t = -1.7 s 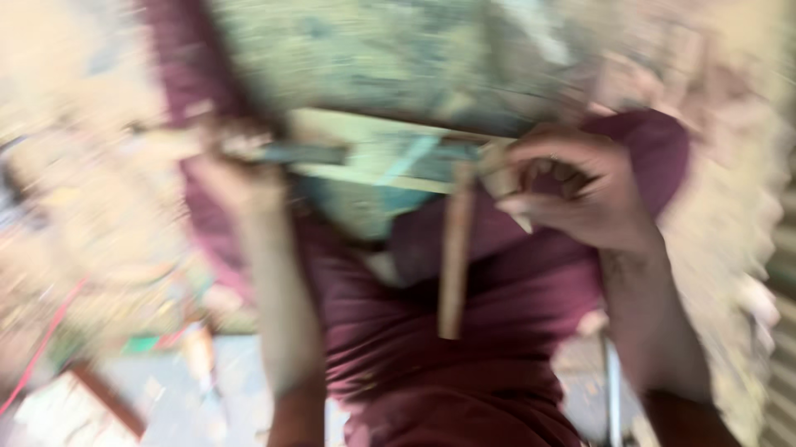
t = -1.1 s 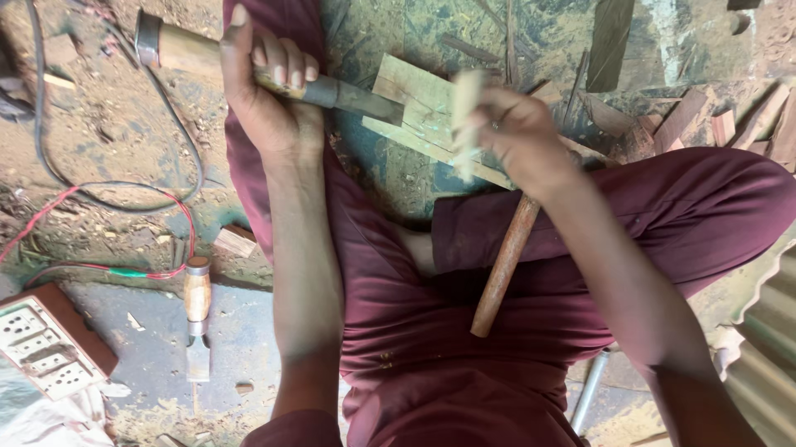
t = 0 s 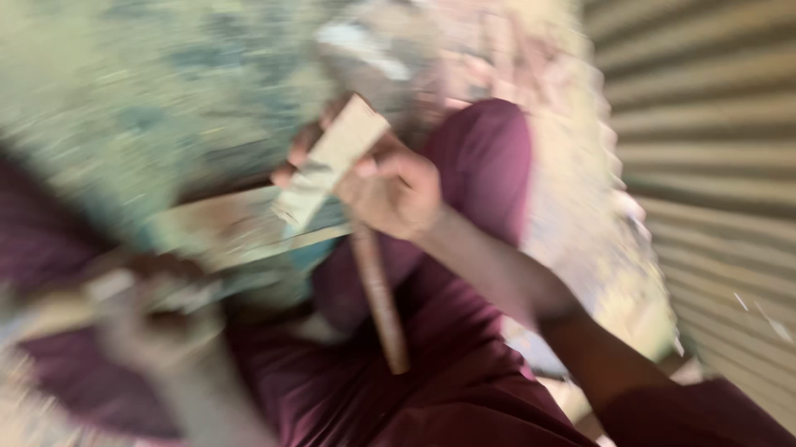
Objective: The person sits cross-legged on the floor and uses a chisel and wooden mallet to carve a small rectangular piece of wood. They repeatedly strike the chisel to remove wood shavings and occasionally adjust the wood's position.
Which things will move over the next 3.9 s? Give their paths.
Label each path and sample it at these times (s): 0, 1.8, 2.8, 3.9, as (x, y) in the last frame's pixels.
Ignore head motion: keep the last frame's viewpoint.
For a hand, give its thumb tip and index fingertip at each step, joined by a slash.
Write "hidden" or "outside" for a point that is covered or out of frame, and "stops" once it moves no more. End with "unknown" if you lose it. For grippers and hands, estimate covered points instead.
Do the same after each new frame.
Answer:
large wooden-handled chisel: (143, 302) hidden (86, 314) (29, 346)
small tapered wood piece: hidden hidden (349, 122) (201, 231)
left hand: (140, 281)/(164, 286) (69, 284)/(97, 301) (35, 292)/(71, 304) outside/(37, 335)
right hand: (363, 165)/(327, 131) (524, 269)/(527, 248) (374, 134)/(375, 116) (204, 209)/(211, 201)

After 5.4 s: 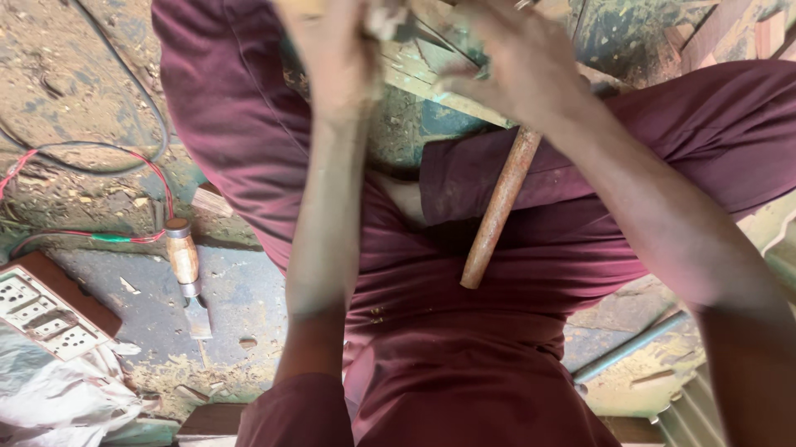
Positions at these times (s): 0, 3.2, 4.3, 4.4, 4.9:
large wooden-handled chisel: (371, 17) hidden hidden outside outside
wooden-handled hammer: (506, 189) (506, 189) (576, 192) (616, 159) (690, 69)
right hand: (441, 86)/(450, 12) (453, 67)/(466, 27) (537, 156)/(557, 79) (585, 157)/(647, 79) (694, 85)/outside

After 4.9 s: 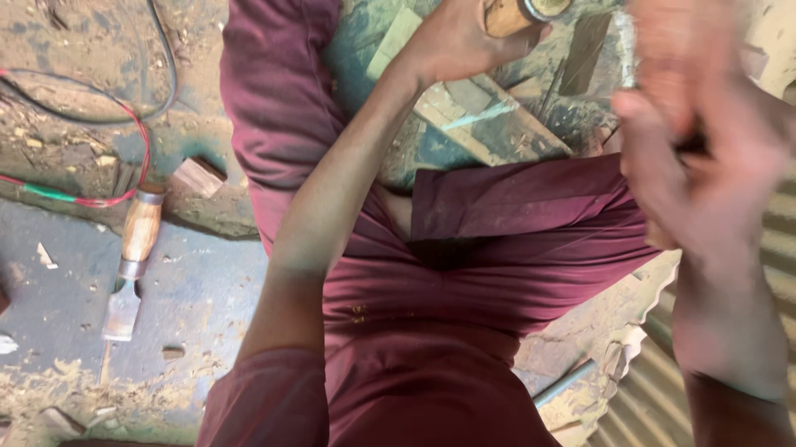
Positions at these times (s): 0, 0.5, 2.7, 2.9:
wooden-handled hammer: (672, 87) (654, 102) (519, 159) (521, 174)
left hand: (545, 36)/(535, 8) (530, 42)/(529, 5) (522, 56)/(517, 53) (532, 50)/(526, 48)
right hand: (667, 106)/(740, 32) (622, 104)/(696, 27) (500, 140)/(526, 94) (503, 152)/(528, 105)

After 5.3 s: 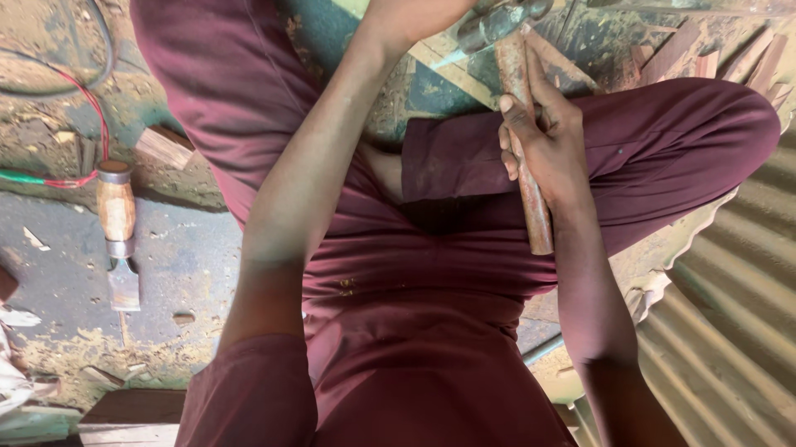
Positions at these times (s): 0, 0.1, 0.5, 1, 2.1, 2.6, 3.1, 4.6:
wooden-handled hammer: (522, 130) (522, 132) (521, 129) (521, 131) (679, 67) (537, 121) (531, 126) (531, 124)
right hand: (501, 101)/(523, 44) (500, 102)/(524, 44) (498, 101)/(524, 42) (499, 105)/(525, 44) (649, 98)/(748, 17) (519, 104)/(543, 35) (508, 108)/(533, 46) (514, 99)/(535, 32)

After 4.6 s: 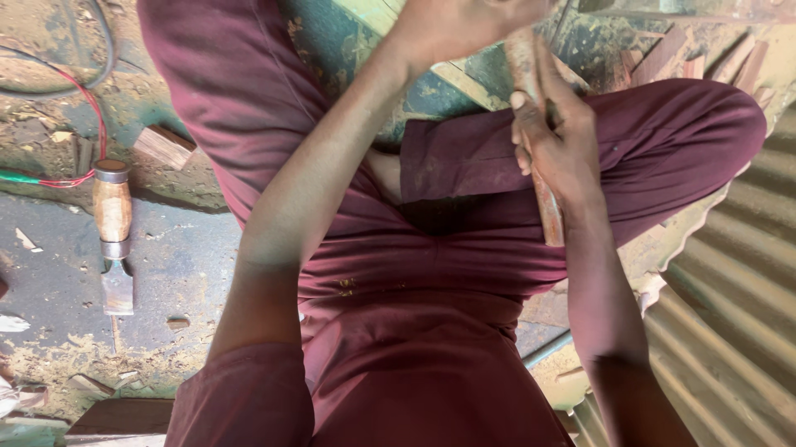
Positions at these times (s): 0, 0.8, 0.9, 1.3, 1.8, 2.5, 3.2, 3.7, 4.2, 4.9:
large wooden-handled chisel: hidden (515, 6) outside (501, 37) outside outside (521, 29) (537, 34) (543, 34) outside
wooden-handled hammer: (535, 124) (769, 129) (785, 131) (632, 87) (544, 109) (542, 108) (656, 106) (753, 132) outside (553, 179)
left hand: (547, 9)/outside (569, 48)/outside (571, 39)/outside (538, 55)/(533, 26) outside outside (559, 71)/outside (579, 84)/outside (588, 86)/(596, 36) outside
right hand: (518, 99)/(538, 34) (696, 160)/(715, 99) (650, 137)/(667, 92) (605, 70)/(613, 3) (520, 86)/(543, 20) (515, 84)/(540, 20) (633, 106)/(641, 68) (687, 173)/(684, 139) (680, 166)/(738, 81) (534, 151)/(547, 99)

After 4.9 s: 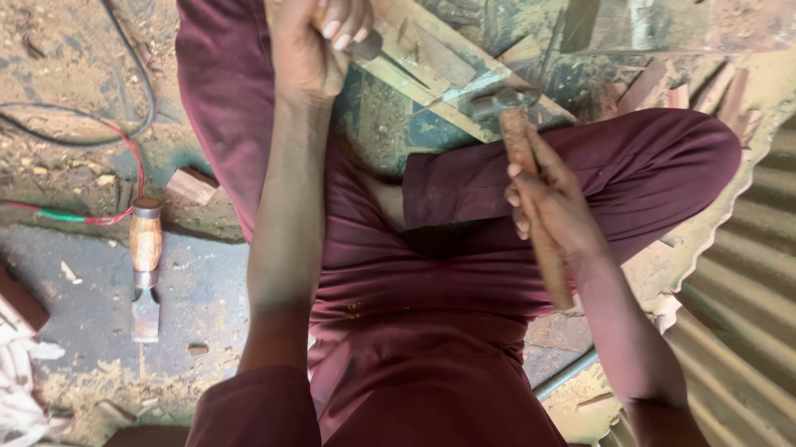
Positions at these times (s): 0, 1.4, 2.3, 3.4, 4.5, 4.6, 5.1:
large wooden-handled chisel: (333, 22) (378, 26) (354, 30) (678, 69) (503, 72) (515, 70) (518, 59)
wooden-handled hammer: (532, 196) (510, 202) stops
small tapered wood piece: (435, 57) (412, 88) (453, 51) hidden (453, 71) (454, 78) (467, 88)
left hand: outside/(324, 14) (439, 13)/(417, 24) outside/(369, 9) (469, 44)/outside (437, 52)/(447, 62) (436, 54)/(437, 68) (474, 80)/(451, 90)
right hand: (512, 172)/(520, 126) (423, 113)/(428, 124) (457, 66)/(466, 65) (640, 74)/(614, 94) (477, 86)/(482, 72) (479, 84)/(482, 71) (490, 86)/(493, 60)

